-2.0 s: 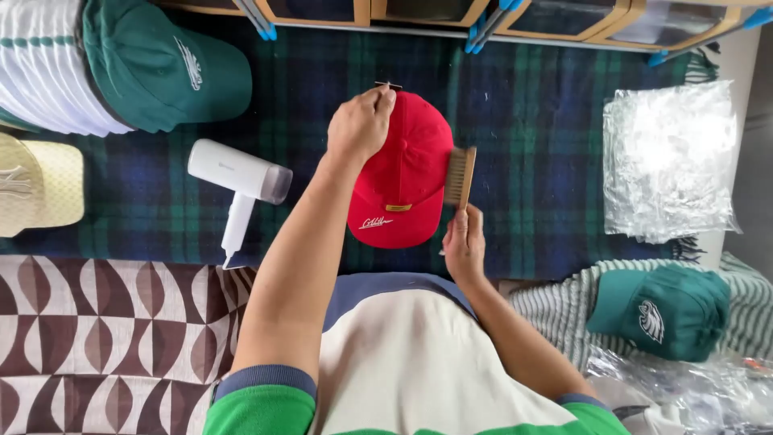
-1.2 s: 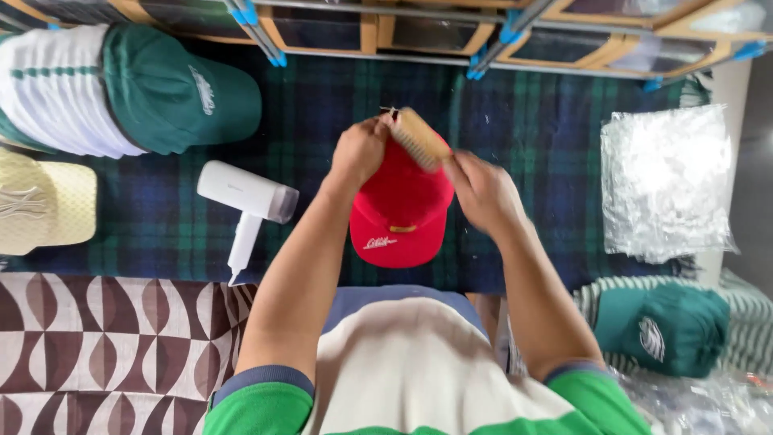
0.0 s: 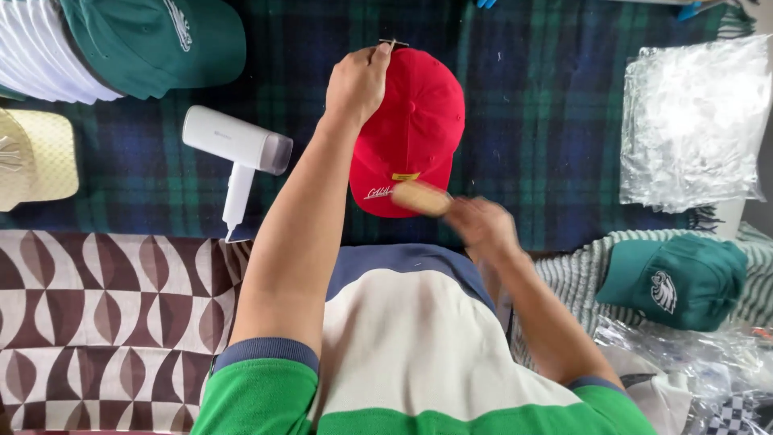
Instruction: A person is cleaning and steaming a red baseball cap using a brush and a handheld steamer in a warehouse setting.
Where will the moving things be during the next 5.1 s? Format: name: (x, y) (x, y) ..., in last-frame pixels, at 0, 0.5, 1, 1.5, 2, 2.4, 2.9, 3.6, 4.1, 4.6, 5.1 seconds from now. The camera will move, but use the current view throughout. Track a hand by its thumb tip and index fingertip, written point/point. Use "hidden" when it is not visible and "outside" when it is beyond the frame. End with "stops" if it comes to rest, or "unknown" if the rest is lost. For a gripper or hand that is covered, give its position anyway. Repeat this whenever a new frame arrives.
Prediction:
red baseball cap: (408, 130) (407, 132) (405, 132) (409, 134) (398, 107) (404, 135) (399, 136) (397, 139) (409, 139) (398, 136) (404, 143)
wooden brush: (429, 201) (498, 171) (516, 142) (487, 133) (467, 98) (410, 112) (421, 42) (389, 63) (375, 110) (327, 139) (374, 88)
left hand: (381, 46)/(391, 74) (379, 44)/(389, 73) (380, 43)/(389, 63) (388, 46)/(394, 73) (425, 136)/(430, 117) (387, 133)/(384, 124) (401, 44)/(388, 60) (368, 83)/(355, 87) (358, 137)/(356, 132) (321, 161)/(321, 163) (351, 111)/(345, 115)
right hand: (449, 213)/(448, 205) (509, 193)/(516, 182) (525, 170)/(526, 174) (490, 164)/(477, 171) (463, 155)/(471, 147) (417, 139)/(417, 129) (418, 146)/(415, 138) (437, 80)/(431, 68) (431, 56)/(428, 57) (434, 52)/(430, 54) (445, 53)/(431, 56)

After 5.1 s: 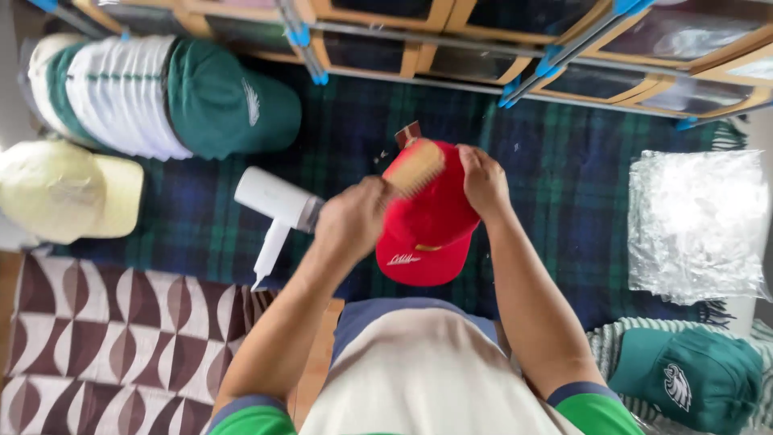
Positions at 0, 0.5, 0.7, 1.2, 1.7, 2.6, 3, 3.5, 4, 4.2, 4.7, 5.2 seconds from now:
wooden brush: (409, 174) (447, 143) (381, 158) (368, 224) (366, 240) (326, 177) (347, 218) (367, 200) (401, 256) (336, 230) (409, 163) (454, 133)
left hand: (388, 191)/(383, 193) (429, 155)/(416, 154) (363, 192)/(359, 190) (363, 246)/(362, 252) (361, 264)/(347, 261) (306, 190)/(305, 187) (333, 232)/(324, 225) (364, 226)/(358, 232) (389, 270)/(379, 262) (335, 252)/(327, 258) (390, 186)/(378, 189) (446, 129)/(428, 140)
right hand: (470, 149)/(458, 148) (477, 154)/(466, 158) (466, 162)/(459, 150) (475, 159)/(467, 152) (477, 158)/(466, 152) (478, 155)/(469, 151) (482, 153)/(474, 150) (473, 152)/(463, 152) (471, 149)/(462, 152) (473, 151)/(463, 151) (474, 151)/(462, 154) (483, 163)/(470, 164)

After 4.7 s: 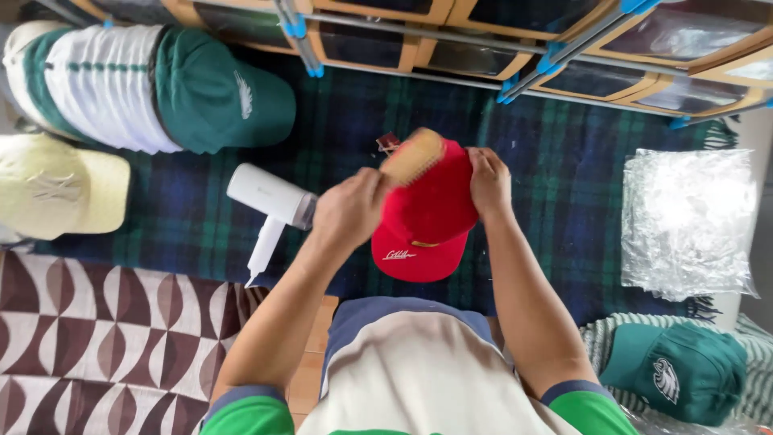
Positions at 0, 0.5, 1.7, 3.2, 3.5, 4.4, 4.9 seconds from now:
wooden brush: (408, 162) (454, 131) (352, 231) (448, 271) (461, 260) (464, 252) (493, 250)
left hand: (389, 185)/(376, 188) (446, 127)/(427, 137) (357, 250)/(364, 262) (372, 241)/(379, 244) (373, 239)/(379, 240) (377, 244)/(383, 242) (378, 247)/(381, 249)
right hand: (474, 150)/(461, 152) (482, 161)/(469, 161) (424, 229)/(423, 228) (461, 289)/(473, 285) (474, 276)/(485, 273) (481, 260)/(490, 252) (497, 268)/(508, 258)

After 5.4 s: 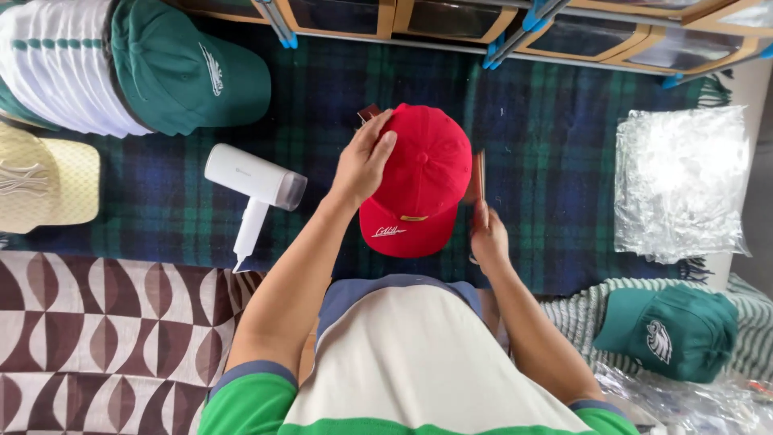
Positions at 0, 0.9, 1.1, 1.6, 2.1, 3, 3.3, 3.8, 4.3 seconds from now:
wooden brush: (479, 187) (457, 112) (474, 142) (454, 176) (434, 183) (461, 112) (483, 174) (418, 154) (389, 93)
left hand: (393, 133)/(392, 114) (387, 137)/(375, 117) (389, 134)/(378, 116) (390, 137)/(377, 117) (389, 135)/(378, 116) (389, 131)/(381, 114) (393, 129)/(384, 116) (440, 187)/(440, 173) (373, 106)/(348, 118)
right hand: (485, 202)/(474, 220) (477, 135)/(475, 139) (488, 152)/(479, 166) (467, 209)/(465, 196) (445, 209)/(454, 201) (480, 132)/(479, 155) (493, 197)/(473, 206) (425, 203)/(427, 184) (420, 192)/(417, 181)

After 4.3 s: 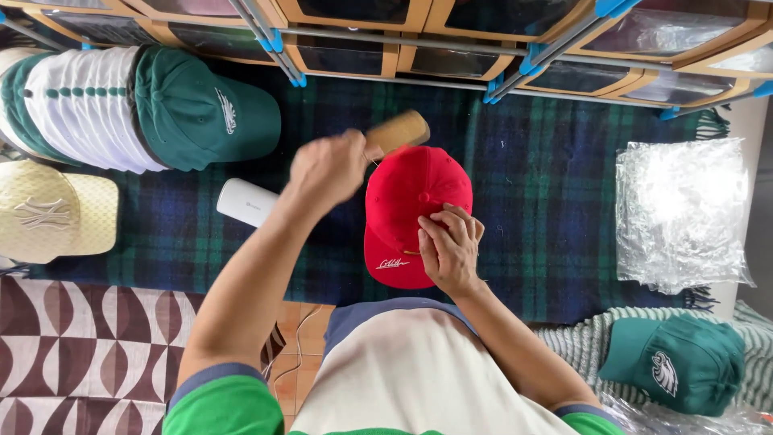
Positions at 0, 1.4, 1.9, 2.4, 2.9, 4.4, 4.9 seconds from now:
wooden brush: (391, 137) (343, 192) (349, 228) (360, 225) (343, 239) (406, 275) (427, 215)
left hand: (376, 149)/(353, 158) (331, 190)/(322, 208) (338, 230)/(344, 251) (350, 244)/(363, 262) (336, 258)/(339, 266) (377, 246)/(381, 254) (355, 224)/(351, 209)
right hand: (421, 229)/(418, 218) (455, 149)/(450, 152) (448, 155)/(448, 151) (446, 163)/(448, 154) (453, 162)/(452, 158) (417, 289)/(437, 284) (433, 237)/(450, 246)

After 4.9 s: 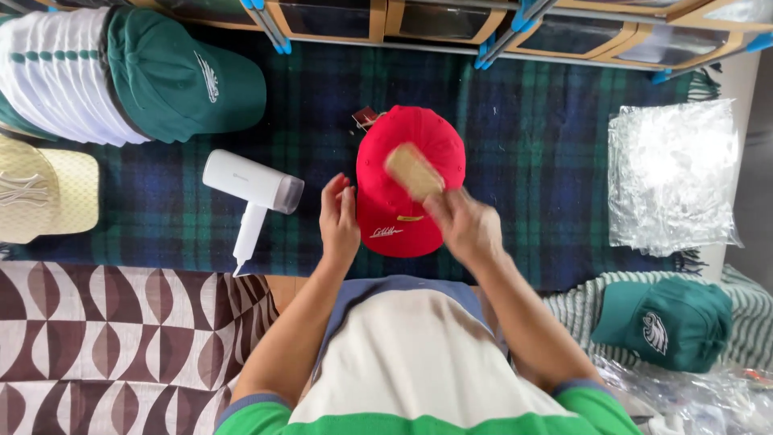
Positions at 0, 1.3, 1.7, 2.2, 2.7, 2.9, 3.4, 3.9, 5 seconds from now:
red baseball cap: (408, 181) (407, 191) (412, 189) (408, 190) (405, 201) (402, 197) (401, 200) (397, 205) (402, 200)
wooden brush: (419, 178) (499, 191) stops
white handheld steamer: (254, 192) (254, 192) (258, 186) (248, 171) (403, 112) (446, 109) (439, 109) (481, 116) (407, 107)
left hand: (347, 192)/(342, 178) (351, 170)/(356, 158) (279, 213)/(254, 194) (276, 195)/(258, 192) (385, 156)/(363, 120) (413, 138)/(400, 105) (399, 133)/(391, 110) (430, 127)/(433, 115) (380, 137)/(362, 112)
right hand: (426, 201)/(444, 210) (466, 156)/(444, 148) (483, 172)/(466, 162) (469, 191)/(472, 178) (416, 184)/(455, 143) (414, 186)/(460, 144) (413, 189)/(462, 146) stops

